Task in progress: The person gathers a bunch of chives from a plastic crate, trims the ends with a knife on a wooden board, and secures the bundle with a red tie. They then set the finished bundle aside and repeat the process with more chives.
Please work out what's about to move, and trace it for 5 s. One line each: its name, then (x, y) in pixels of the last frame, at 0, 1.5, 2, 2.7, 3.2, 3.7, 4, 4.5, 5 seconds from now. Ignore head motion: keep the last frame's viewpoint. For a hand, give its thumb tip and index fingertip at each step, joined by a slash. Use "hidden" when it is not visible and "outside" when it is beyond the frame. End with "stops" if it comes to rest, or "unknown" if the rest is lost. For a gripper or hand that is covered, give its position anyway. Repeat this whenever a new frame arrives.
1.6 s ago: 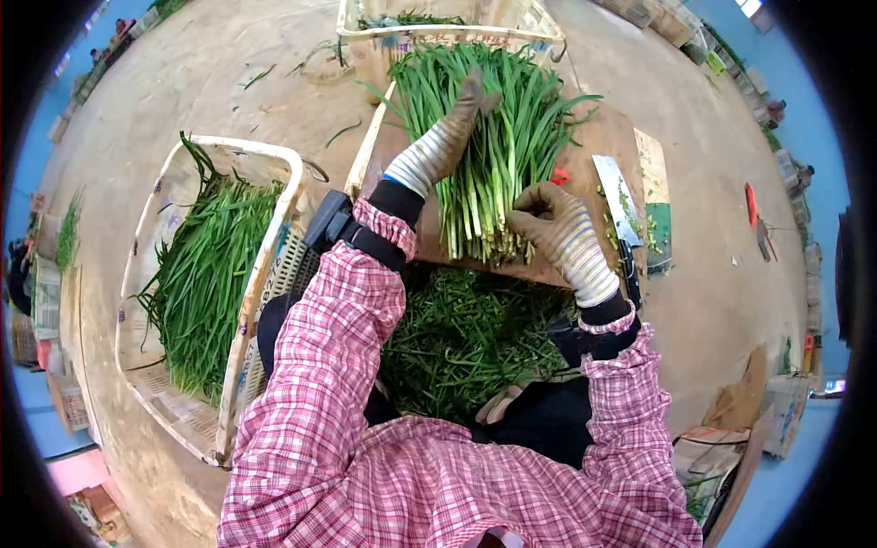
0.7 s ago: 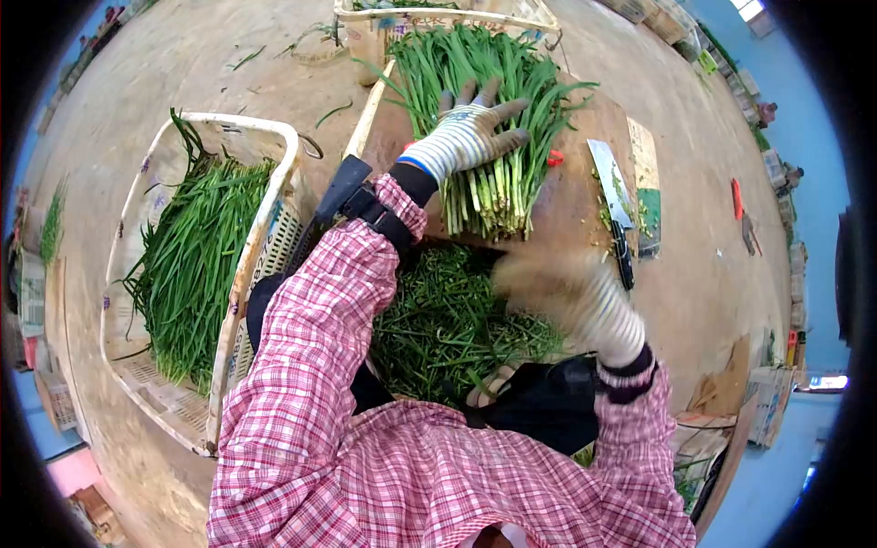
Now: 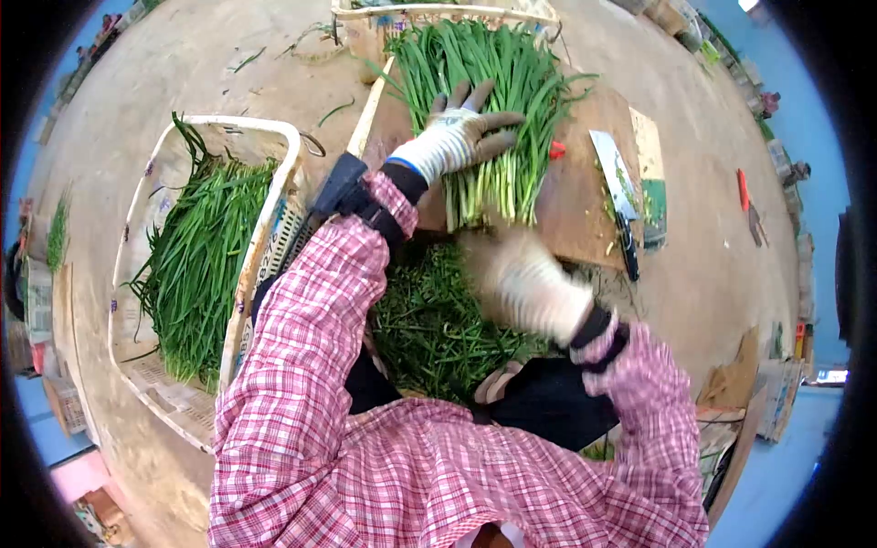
bunch of green chives: (482, 121) (474, 119) (491, 119) (484, 119) (499, 117) (499, 132) (495, 124) (478, 124) (475, 123)
red tie: (556, 149) (556, 149) (556, 149) (557, 161) (494, 119) (538, 143) (561, 157) (549, 154) (546, 141)
left hand: (511, 140)/(517, 115) (506, 138)/(514, 112) (498, 124)/(499, 81) (409, 135)/(405, 123) (496, 128)/(493, 124) (555, 168)/(547, 162) (561, 162)/(551, 155) (551, 159)/(540, 152) (559, 143)/(554, 149)
right hand: (485, 268)/(478, 251) (484, 217)/(493, 196) (569, 160)/(577, 154) (572, 156)/(565, 155) (543, 132)/(540, 129) (561, 139)/(556, 136) (566, 145)/(573, 150) (559, 163)/(559, 154) (565, 168)/(566, 162)

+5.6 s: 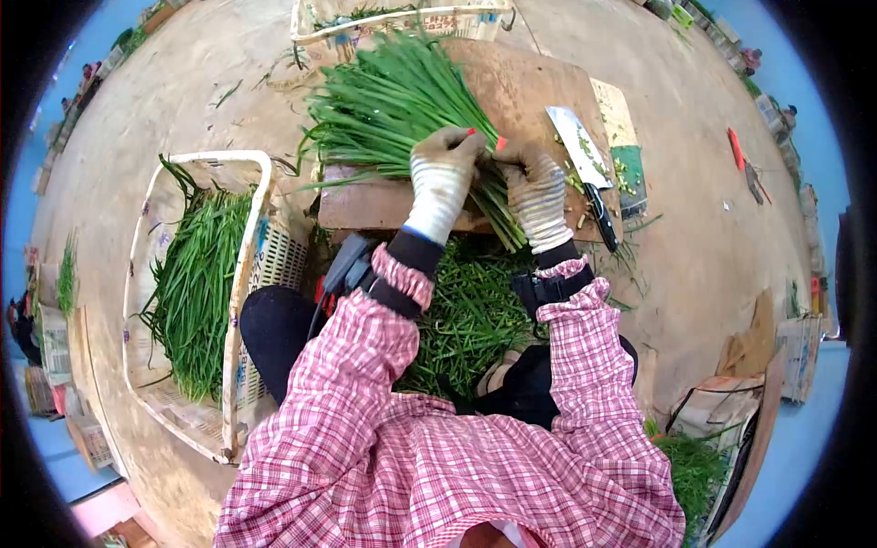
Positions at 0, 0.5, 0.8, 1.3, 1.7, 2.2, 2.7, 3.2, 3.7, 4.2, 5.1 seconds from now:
left hand: (482, 135)/(474, 136) (487, 125)/(480, 124) (493, 125)/(488, 128) (496, 142)/(490, 138) (504, 152)/(494, 142) (501, 149)/(493, 136) (495, 148)/(487, 113) (481, 147)/(468, 111) (484, 154)/(488, 125) (484, 139)/(503, 123) (472, 143)/(493, 97)
right hand: (508, 158)/(503, 150) (504, 162)/(501, 154) (500, 166)/(495, 157) (490, 145)/(494, 141) (502, 198)/(516, 191) (530, 226)/(535, 222) (500, 140)/(497, 126) (504, 133)/(517, 137) (499, 136)/(516, 138) (509, 167)/(509, 163) (514, 151)/(514, 143)

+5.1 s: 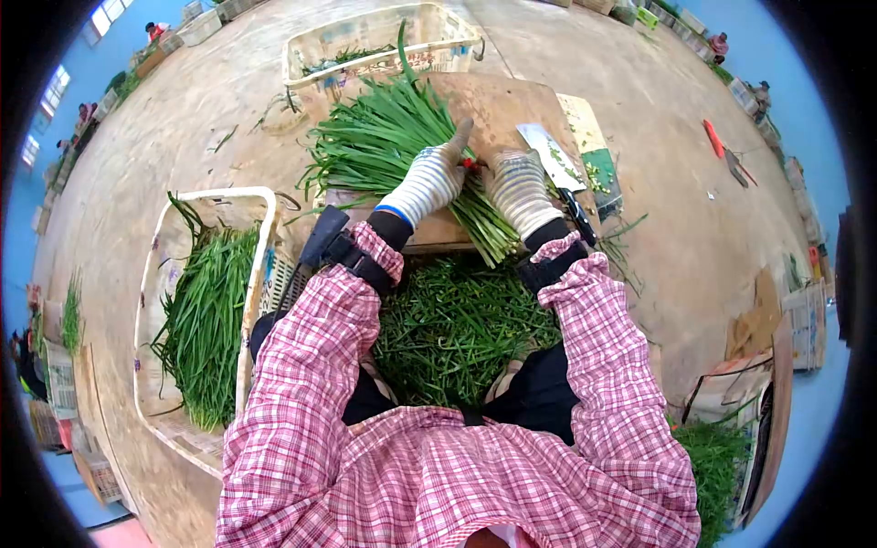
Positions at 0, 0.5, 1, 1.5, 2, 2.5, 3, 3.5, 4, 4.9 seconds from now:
bunch of green chives: (408, 153) (409, 150) (406, 151) (407, 150) (418, 153) (424, 150) (394, 161) (382, 161) (383, 164) (389, 163)
red tie: (469, 164) (475, 165) (467, 173) (466, 169) (471, 171) (455, 164) (439, 158) (424, 153) (428, 155) hidden
black-handled cleaver knife: (555, 167) (555, 167) (555, 167) (555, 167) (553, 163) (575, 166) (564, 171) (507, 185) (503, 179) (544, 169)
left hand: (451, 164)/(465, 121) (465, 183)/(471, 169) (457, 149)/(460, 141) (458, 161)/(459, 157) (466, 169)/(481, 157) (478, 196)/(509, 126) (468, 181)/(479, 140) (466, 181)/(467, 158) (466, 177)/(467, 161) (477, 209)/(478, 146)
right hand: (488, 165)/(487, 159) (474, 160)/(468, 149) (479, 146)/(474, 141) (479, 164)/(483, 161) (566, 187)/(568, 176) (579, 197)/(595, 169) (562, 228)/(566, 208) (502, 234)/(516, 235) (493, 223)/(506, 230) (524, 205)/(534, 211)

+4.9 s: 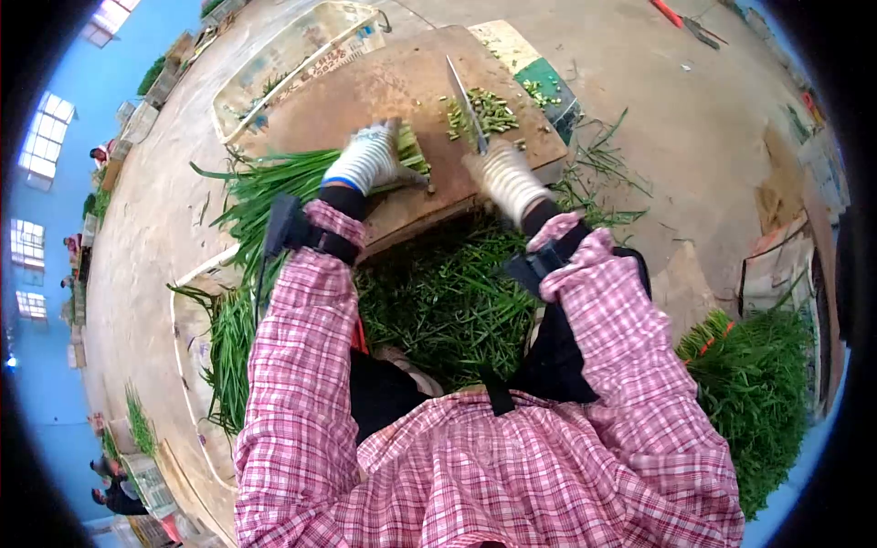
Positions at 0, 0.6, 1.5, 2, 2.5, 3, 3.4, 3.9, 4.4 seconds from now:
bunch of green chives: (315, 178) (311, 179) (304, 192) stops
left hand: (417, 181)/(395, 119) (368, 189)/(365, 127) (364, 193)/(349, 145) (357, 183)/(349, 141) (354, 179)/(348, 139) (359, 190)/(347, 137) (357, 184)/(346, 134) (350, 179)/(345, 134) (347, 179)/(345, 132)
right hand: (465, 155)/(482, 156) (422, 165)/(439, 145) (407, 121)/(415, 104) (401, 148)/(415, 125) (394, 135)/(389, 121) (455, 124)/(451, 101) (410, 154)/(410, 112) (443, 160)/(451, 153) (418, 139)/(421, 116)

